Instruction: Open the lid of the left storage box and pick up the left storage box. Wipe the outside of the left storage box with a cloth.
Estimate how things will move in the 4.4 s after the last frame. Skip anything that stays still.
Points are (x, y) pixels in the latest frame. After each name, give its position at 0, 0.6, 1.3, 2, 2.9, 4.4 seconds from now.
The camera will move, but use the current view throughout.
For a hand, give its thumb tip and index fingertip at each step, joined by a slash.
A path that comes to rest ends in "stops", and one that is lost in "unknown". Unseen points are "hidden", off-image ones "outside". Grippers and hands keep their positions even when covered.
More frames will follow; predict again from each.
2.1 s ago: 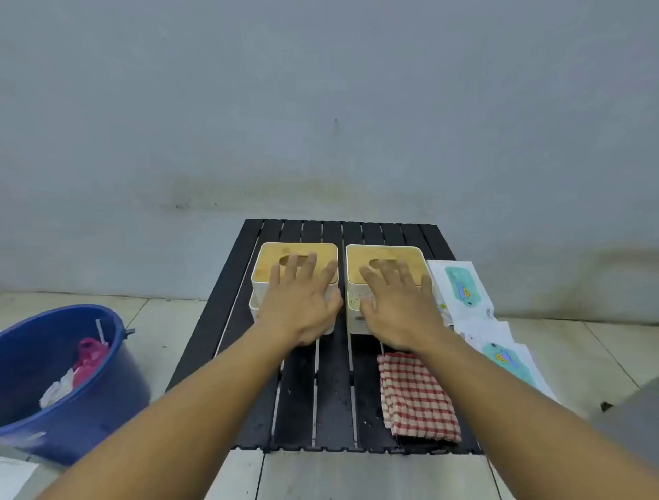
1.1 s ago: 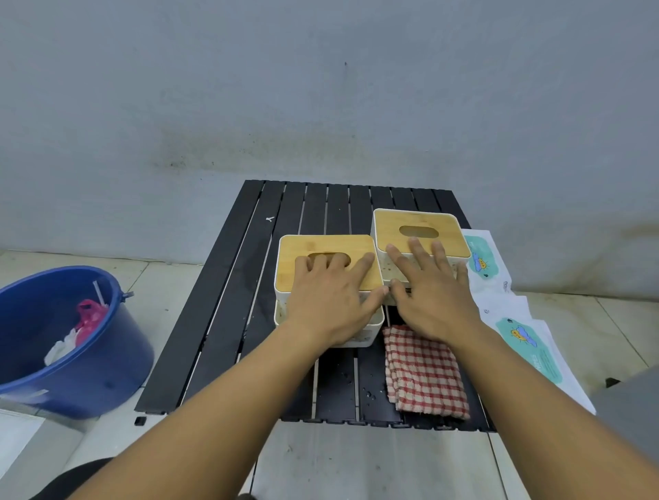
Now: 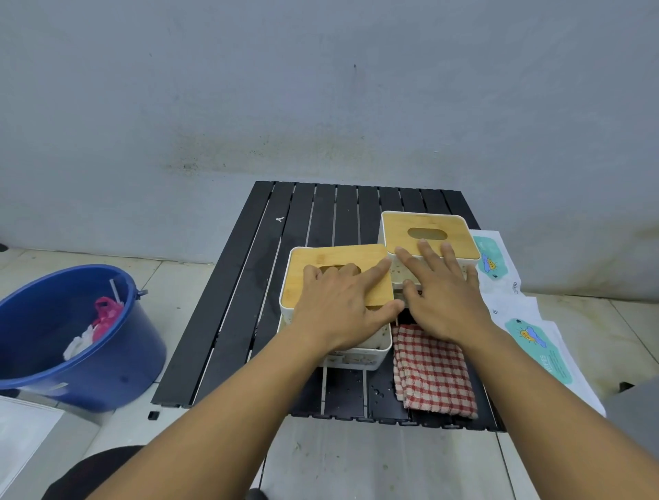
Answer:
white plastic storage box: (336, 313) (336, 313) (336, 313) (334, 306) (372, 305) (367, 318)
slotted bamboo lid: (337, 274) (240, 251) (235, 316) (230, 313) stops
red checkered cloth: (432, 373) (432, 373) (432, 373) (434, 377) (457, 290) (392, 273)
left hand: (402, 297)/(388, 253) (258, 228)/(253, 216) (277, 302)/(251, 272) (409, 321)/(387, 300) (343, 302)/(353, 299) (350, 309)/(357, 320)
right hand: (407, 277)/(403, 242) (410, 276)/(404, 246) (411, 275)/(403, 238) (411, 345)/(427, 335) (474, 263)/(453, 261) (396, 226)/(373, 234)

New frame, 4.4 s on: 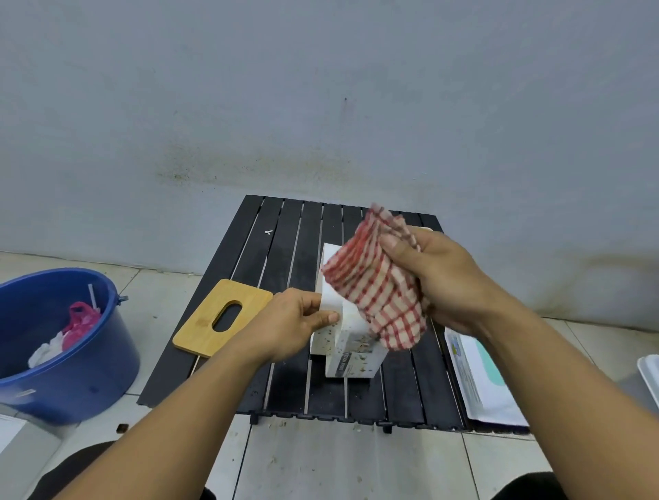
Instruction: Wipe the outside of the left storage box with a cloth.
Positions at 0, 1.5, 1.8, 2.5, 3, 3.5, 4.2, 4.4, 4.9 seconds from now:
white plastic storage box: (350, 325) (350, 329) (350, 315) (342, 326) (331, 320) (339, 326) (333, 317) (334, 324) (341, 338)
red checkered cloth: (377, 278) (325, 303) (374, 295) (379, 284) (319, 306) (340, 286) (371, 311) (404, 306) (414, 289)
left hand: (336, 315)/(342, 325) (321, 322)/(331, 335) (333, 318)/(349, 317) (315, 290)/(335, 280) (310, 288)/(324, 274) (309, 286)/(326, 274) (304, 298)/(319, 285) (295, 309)/(278, 324) (332, 289)/(335, 256)
right hand: (381, 240)/(361, 246) (322, 279)/(322, 242) (384, 271)/(380, 245) (373, 254)/(361, 247) (318, 324)/(301, 284) (333, 263)/(330, 232) (373, 292)/(370, 256) (408, 279)/(388, 284) (431, 262)/(408, 260)

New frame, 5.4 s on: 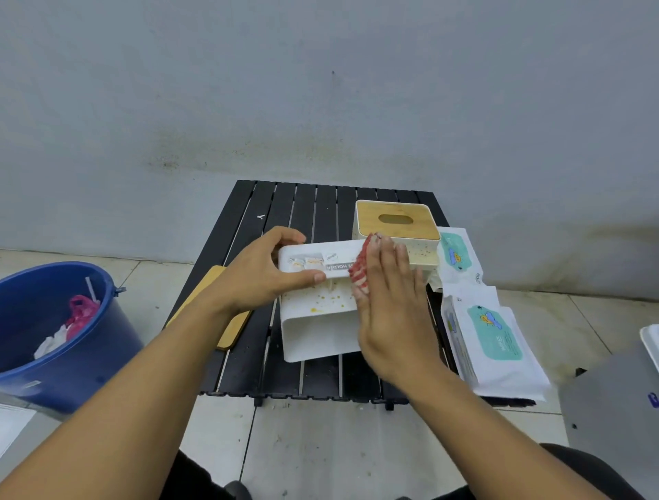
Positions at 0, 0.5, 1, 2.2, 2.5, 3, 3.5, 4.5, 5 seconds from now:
white plastic storage box: (327, 302) (326, 296) (326, 294) (341, 284) (339, 291) (338, 290) (335, 293) (338, 293) (338, 288)
red checkered cloth: (362, 268) (365, 286) (393, 282) (303, 295) (303, 296) (307, 285) (303, 313) (321, 317) (289, 311)
left hand: (321, 278)/(305, 244) (321, 281)/(316, 247) (321, 280)/(323, 248) (324, 269)/(326, 243) (323, 272)/(327, 246) (320, 272)/(324, 245) (322, 280)/(325, 250) (323, 275)/(327, 249) (321, 269)/(326, 244)
right hand: (360, 289)/(373, 243) (349, 329)/(349, 296) (347, 320)/(331, 264) (310, 379)/(299, 310) (304, 348)/(289, 277) (301, 313)/(285, 269) (353, 357)/(302, 299) (337, 376)/(316, 335) (301, 327)/(285, 284)

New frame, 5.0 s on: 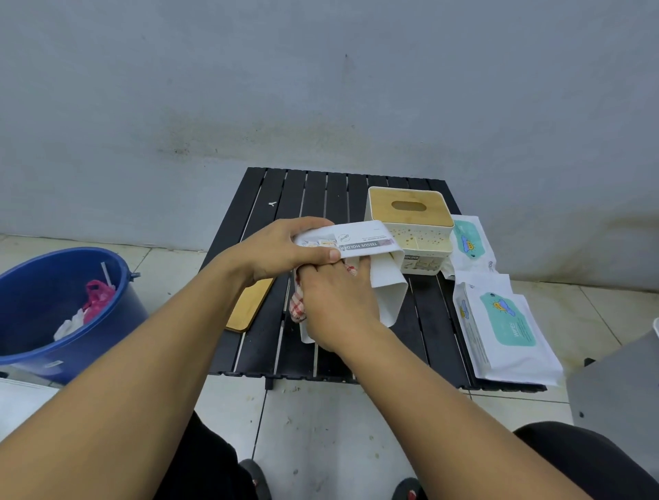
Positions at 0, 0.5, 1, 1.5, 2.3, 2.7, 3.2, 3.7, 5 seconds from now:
white plastic storage box: (353, 273) (344, 282) (354, 271) (353, 274) (333, 287) (334, 286) (346, 282) (350, 273) (349, 274)
red checkered cloth: (305, 295) (392, 293) (322, 287) (312, 300) (344, 227) (390, 234) (412, 248) (324, 293) (349, 285)
left hand: (337, 254)/(342, 229) (339, 255)/(341, 230) (337, 248)/(342, 227) (338, 261)/(342, 231) (323, 276)/(327, 235) (320, 272)/(325, 233) (323, 263)/(324, 230) (325, 261)/(326, 227) (325, 258)/(325, 221)
right hand: (317, 311)/(301, 269) (400, 343)/(385, 280) (323, 334)/(311, 261) (321, 312)/(305, 257) (322, 251)/(329, 213) (325, 241)/(331, 213) (461, 219)/(460, 212) (312, 321)/(336, 284) (362, 320)/(357, 291)

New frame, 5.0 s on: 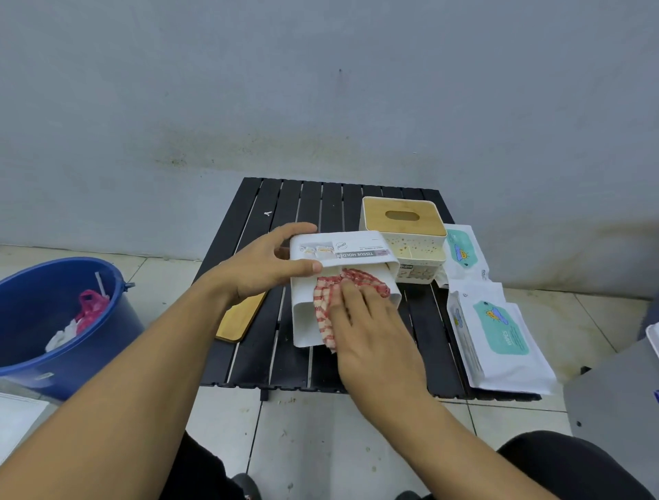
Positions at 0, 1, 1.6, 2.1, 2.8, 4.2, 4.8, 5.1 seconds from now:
white plastic storage box: (342, 283) (340, 277) (328, 277) (356, 279) (335, 299) (327, 296) stops
red checkered cloth: (342, 295) (444, 276) (446, 277) (414, 266) (332, 245) (325, 256) (334, 264) (344, 274)
left hand: (319, 268)/(318, 231) (379, 283)/(346, 313) (372, 300)/(369, 319) (323, 237)/(347, 244) (299, 235)/(341, 251) (304, 257)/(327, 250) stops
right hand: (354, 330)/(350, 301) (463, 264)/(444, 254) (445, 283)/(438, 258) (402, 254)/(390, 237) (321, 253)/(317, 223) (315, 244)/(314, 214) (337, 269)/(330, 232) (324, 234)/(321, 207)

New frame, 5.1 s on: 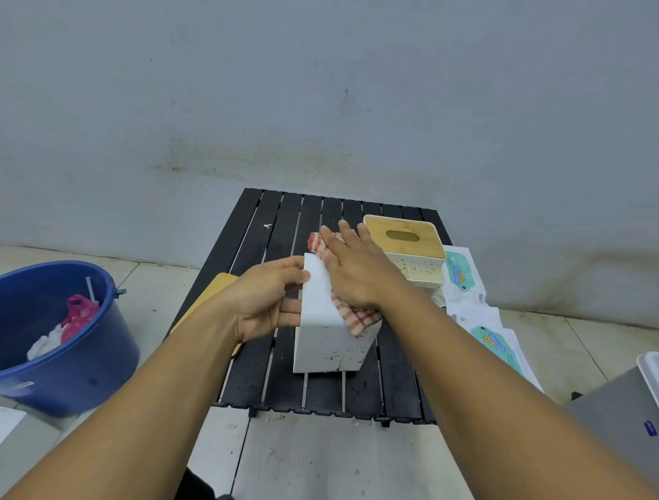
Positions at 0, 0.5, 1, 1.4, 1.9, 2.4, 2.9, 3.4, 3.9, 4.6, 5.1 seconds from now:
white plastic storage box: (332, 314) (331, 309) (342, 306) (317, 314) (336, 311) (332, 309) (335, 311) (329, 313) (332, 309) (337, 311) (341, 298)
red checkered cloth: (344, 294) (355, 312) (431, 294) (417, 295) (396, 297) (368, 293) (323, 247) (334, 289) (335, 312) (428, 314) (416, 285)
left hand: (306, 279)/(326, 269) (306, 278)/(328, 269) (319, 316)/(330, 323) (307, 240)/(321, 264) (303, 252)/(321, 263) (299, 269)/(323, 260) (302, 265)/(322, 251) (285, 234)/(323, 257) (276, 220)/(320, 253) (314, 336)/(329, 336) (303, 244)/(326, 256)
right hand: (326, 253)/(324, 225) (360, 292)/(356, 253) (442, 276)/(428, 268) (432, 271)/(418, 264) (407, 271)/(389, 259) (367, 271)/(360, 249) (325, 245)/(325, 226) (307, 323)/(294, 278) (345, 346)/(299, 325) (447, 296)/(437, 272) (435, 266)/(428, 238)

